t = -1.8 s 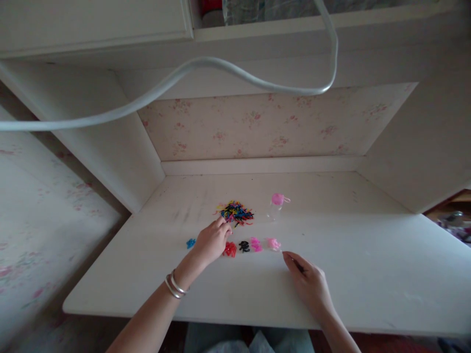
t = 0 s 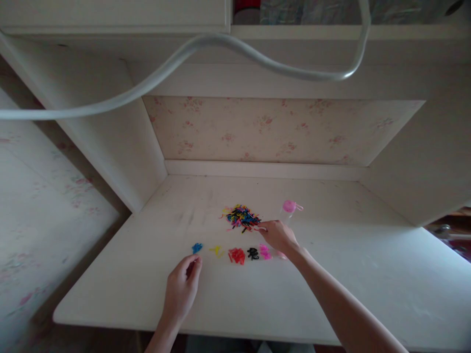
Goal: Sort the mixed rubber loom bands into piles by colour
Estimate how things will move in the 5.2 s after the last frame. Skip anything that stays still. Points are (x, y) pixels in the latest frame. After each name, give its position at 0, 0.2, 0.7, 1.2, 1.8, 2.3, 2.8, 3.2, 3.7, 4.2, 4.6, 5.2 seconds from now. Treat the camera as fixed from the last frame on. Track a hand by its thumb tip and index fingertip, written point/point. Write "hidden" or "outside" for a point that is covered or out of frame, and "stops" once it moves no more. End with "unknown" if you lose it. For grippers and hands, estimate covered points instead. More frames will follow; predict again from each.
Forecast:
red loom band: (255, 227) (257, 227) (244, 247) (239, 255) hidden hidden hidden hidden hidden hidden hidden hidden
left hand: (200, 260)/(201, 260) (200, 260)/(202, 260) (202, 260)/(203, 260) (203, 261)/(204, 261) (203, 261)/(204, 260) (235, 212)/(236, 214) (234, 209)/(235, 211) (236, 210)/(235, 210) (236, 211)/(234, 210) (254, 252)/(255, 257) (244, 252)/(246, 251) (196, 269)/(198, 268)
right hand: (262, 229)/(258, 229) (261, 228)/(259, 232) (252, 249)/(249, 257) (244, 255)/(242, 262) (266, 259)/(262, 261) (292, 271)/(287, 274) (293, 272)/(288, 275) (293, 272)/(287, 275) (294, 273)/(288, 276) (294, 274)/(288, 277) (295, 274)/(289, 277) (267, 247)/(265, 253)

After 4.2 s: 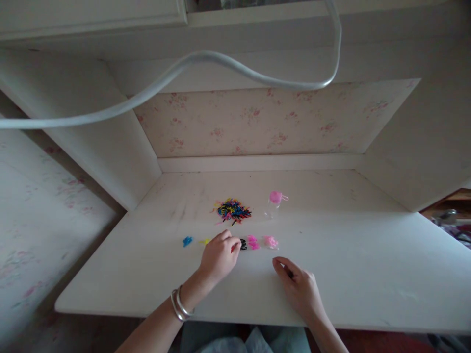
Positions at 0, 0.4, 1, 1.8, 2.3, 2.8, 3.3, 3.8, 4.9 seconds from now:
black loom band: hidden hidden (231, 222) (231, 221) (239, 233) (239, 245) hidden hidden hidden
left hand: (239, 243)/(241, 247) (227, 244)/(231, 242) (183, 261)/(186, 260) (182, 264)/(187, 260) (185, 265)/(189, 262) (186, 265)/(190, 262) (188, 264)/(191, 263) (198, 245)/(201, 243) (245, 234)/(245, 238)
right hand: (276, 262)/(273, 265) (277, 263)/(274, 266) (251, 238)/(251, 244) (235, 221)/(236, 226) (246, 236)/(245, 242) (245, 248)/(244, 251) (280, 249)/(279, 251) (293, 250)/(292, 250) (296, 250)/(292, 253)

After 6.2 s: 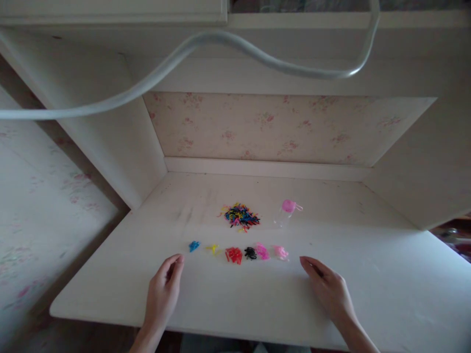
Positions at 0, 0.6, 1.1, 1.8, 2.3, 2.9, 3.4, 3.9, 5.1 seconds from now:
pink loom band: hidden hidden (225, 216) (261, 238) (266, 250) hidden hidden hidden hidden
left hand: (182, 261)/(181, 260) (176, 265)/(178, 262) (177, 264)/(180, 260) (180, 265)/(182, 262) (185, 265)/(185, 263) (187, 264)/(187, 263) (188, 264)/(187, 263) (188, 264)/(188, 263) (259, 223)/(256, 227)
right hand: (303, 262)/(300, 262) (238, 228)/(237, 232) (226, 218)/(229, 222) (264, 233)/(262, 239) (271, 250)/(268, 261) (270, 265)/(264, 259) (261, 255)/(256, 251) (266, 257)/(260, 250) (312, 267)/(304, 268)

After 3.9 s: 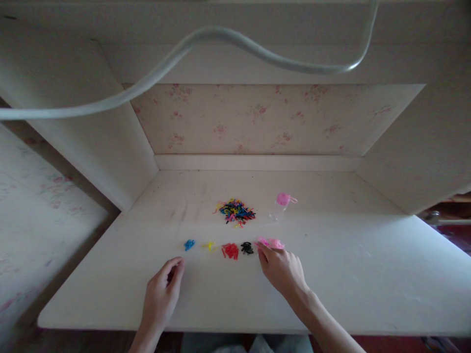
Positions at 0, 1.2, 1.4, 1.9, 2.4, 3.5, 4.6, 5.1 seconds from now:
black loom band: hidden (253, 211) (253, 213) (248, 223) (251, 247) hidden hidden hidden
red loom band: hidden hidden hidden hidden hidden hidden (239, 227) (223, 249)
left hand: (183, 264)/(184, 262) (254, 217)/(252, 221) (255, 215)/(253, 218) (249, 220)/(247, 224) (249, 247)/(250, 253) (186, 263)/(186, 259) (186, 262)/(189, 259) (186, 262)/(191, 260)
right hand: (263, 250)/(257, 244) (308, 258)/(301, 258) (309, 257)/(301, 259) (307, 259)/(301, 260) (305, 257)/(300, 260) (264, 237)/(262, 240) (245, 229)/(246, 239) (227, 249)/(228, 254)

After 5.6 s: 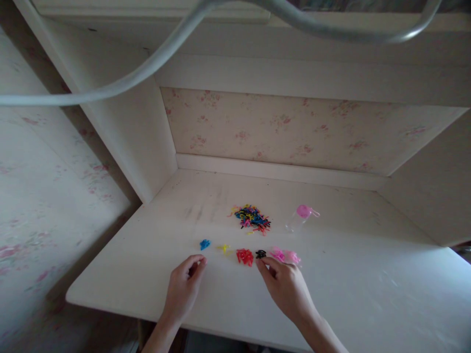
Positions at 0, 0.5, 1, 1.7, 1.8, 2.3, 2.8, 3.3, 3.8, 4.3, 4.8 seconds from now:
black loom band: hidden hidden hidden (257, 234) (258, 234) (258, 234) (258, 234) (258, 234) (257, 228) (263, 240) (263, 257)
red loom band: hidden hidden hidden (258, 229) (256, 229) (249, 240) (244, 255) hidden hidden hidden hidden
left hand: (206, 261)/(207, 259) (253, 245)/(252, 247) (258, 231)/(257, 233) (259, 227)/(255, 236) (258, 227)/(252, 237) (249, 238)/(246, 244) (242, 256)/(242, 256) (215, 263)/(215, 265) (209, 267)/(211, 268) (211, 269)/(214, 270) (214, 269)/(217, 268)
right hand: (260, 261)/(259, 272) (320, 259)/(313, 259) (319, 260)/(310, 264) (314, 261)/(307, 265) (314, 261)/(307, 266) (313, 261)/(306, 265) (311, 261)/(305, 265) (282, 250)/(277, 251) (260, 234)/(260, 240) (268, 244)/(265, 252) (269, 263)/(262, 262)

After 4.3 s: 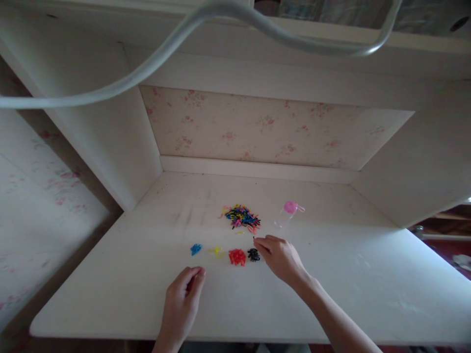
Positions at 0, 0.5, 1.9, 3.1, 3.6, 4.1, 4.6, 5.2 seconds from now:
black loom band: (254, 239) (255, 256) hidden hidden hidden hidden hidden hidden
blue loom band: hidden hidden (244, 218) (197, 250) hidden hidden hidden hidden
left hand: (204, 275)/(206, 275) (206, 275)/(210, 273) (248, 225)/(245, 223) (196, 259)/(195, 254) (190, 265)/(190, 260) (189, 272)/(191, 268) (190, 275)/(194, 270) (191, 275)/(195, 272)
right hand: (259, 243)/(257, 251) (261, 261)/(255, 261) (309, 268)/(302, 270) (303, 273)/(300, 273) (300, 271)/(297, 272) (264, 245)/(260, 246) (235, 222)/(238, 225) (241, 223)/(240, 226)

